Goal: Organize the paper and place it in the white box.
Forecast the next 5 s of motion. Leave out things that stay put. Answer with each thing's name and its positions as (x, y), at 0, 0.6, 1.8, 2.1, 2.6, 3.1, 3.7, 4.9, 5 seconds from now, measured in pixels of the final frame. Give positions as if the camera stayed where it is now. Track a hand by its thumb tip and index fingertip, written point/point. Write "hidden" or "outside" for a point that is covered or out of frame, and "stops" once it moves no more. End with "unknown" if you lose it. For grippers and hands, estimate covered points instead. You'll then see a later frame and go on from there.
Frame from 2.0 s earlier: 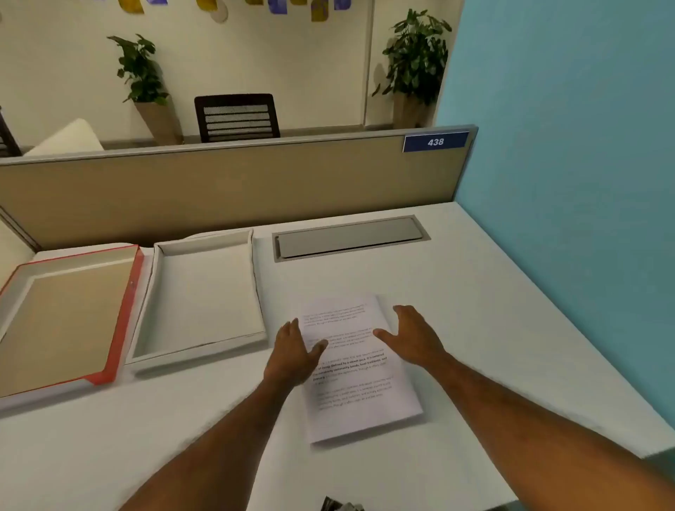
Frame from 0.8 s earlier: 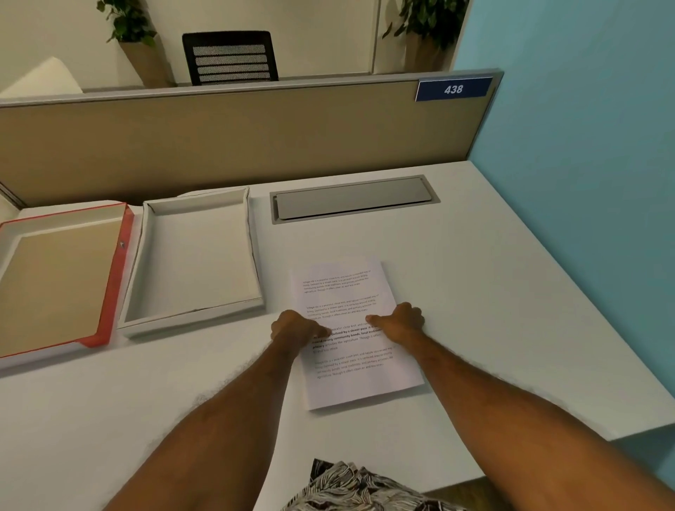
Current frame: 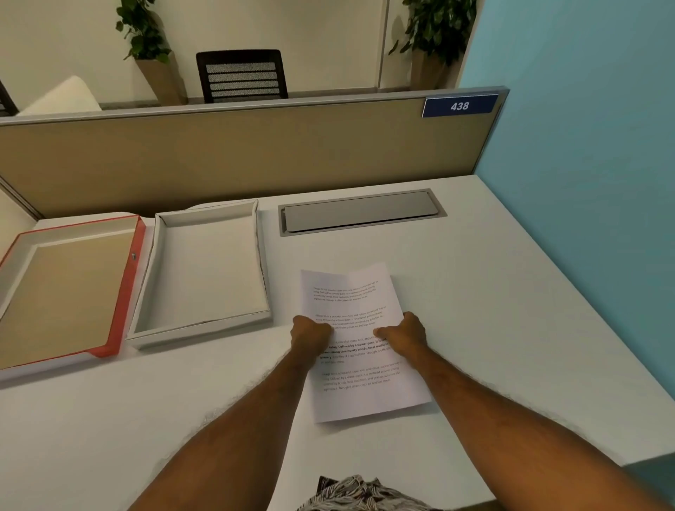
stack of printed paper: (360, 342) (352, 302) (353, 291) (357, 293) (356, 277) (348, 278) (327, 254) (204, 258) (205, 254)
left hand: (331, 332)/(314, 325) (320, 302)/(305, 286) (290, 224)/(306, 236) (313, 271)/(300, 260) (310, 275)/(302, 265) (307, 295)/(301, 286) (282, 259)/(275, 267) (165, 252)/(160, 261) (166, 249)/(161, 258)
right hand: (374, 333)/(391, 325) (393, 288)/(394, 287) (418, 216)/(411, 227) (404, 264)/(408, 255) (391, 271)/(402, 263) (384, 286)/(390, 277) (364, 251)/(370, 255) (235, 243)/(244, 247) (234, 242)/(242, 246)

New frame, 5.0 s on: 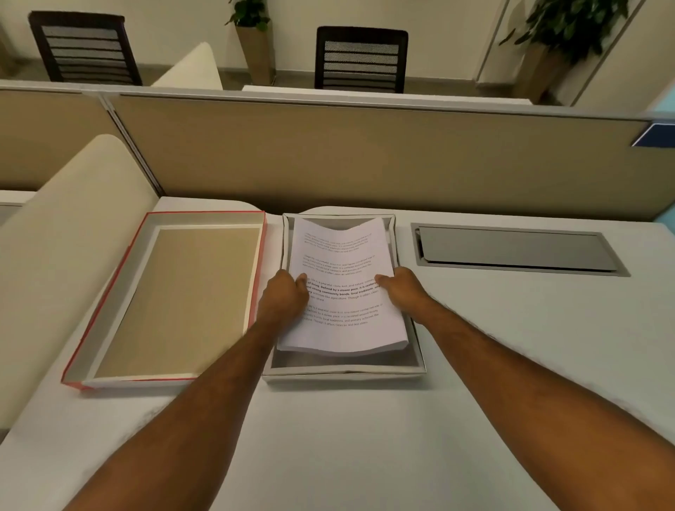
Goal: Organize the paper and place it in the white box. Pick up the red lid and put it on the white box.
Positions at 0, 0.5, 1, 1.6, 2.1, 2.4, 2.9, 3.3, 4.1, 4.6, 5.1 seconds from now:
stack of printed paper: (342, 284) (329, 285) (327, 295) (314, 316) stops
red box lid: (181, 295) (181, 295) (181, 295) (181, 295) (181, 295) (181, 295) (181, 295) (175, 301) (168, 286) (170, 269) (223, 270)
left hand: (304, 273)/(295, 281) (296, 286)/(284, 288) (309, 317)/(280, 300) (316, 347)/(289, 312) (269, 385)/(238, 345) (222, 369)/(189, 335) (177, 370)/(127, 348) (169, 371)/(82, 374) (185, 357)/(147, 349) (199, 357)/(153, 351) (158, 345)/(174, 334)
right hand: (376, 277)/(378, 279) (361, 285)/(369, 286) (343, 307)/(372, 282) (353, 343)/(372, 307) (322, 381)/(343, 331) (256, 372)/(276, 317) (206, 384)/(216, 345) (210, 373)/(223, 381) (142, 353)/(174, 310) (35, 303)/(100, 254) (219, 246)/(239, 234)

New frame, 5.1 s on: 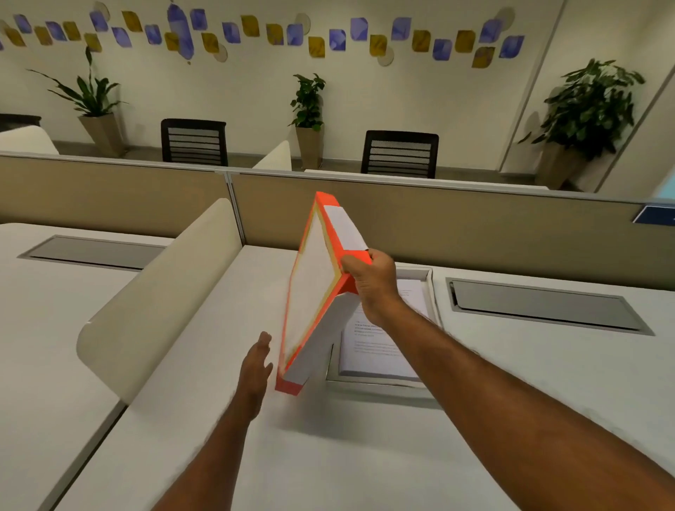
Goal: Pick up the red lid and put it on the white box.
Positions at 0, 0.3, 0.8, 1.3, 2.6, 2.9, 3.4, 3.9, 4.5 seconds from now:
red box lid: (320, 290) (339, 293) (364, 299) (397, 291) (395, 325) (393, 329) (393, 332) (389, 337) (390, 331)
left hand: (269, 340)/(276, 336) (285, 337)/(298, 339) (299, 315)/(313, 314) (334, 282)/(351, 285) (347, 358)/(340, 337) (350, 362)/(346, 340) (376, 308)/(366, 290) (379, 295)/(371, 279) (381, 342)/(373, 320)
right hand: (340, 262)/(348, 258) (385, 270)/(386, 270) (441, 288)/(430, 279) (478, 292)/(465, 292) (451, 376)/(461, 353) (446, 380)/(457, 358) (419, 306)/(428, 290) (411, 296)/(421, 281) (414, 345)/(424, 325)

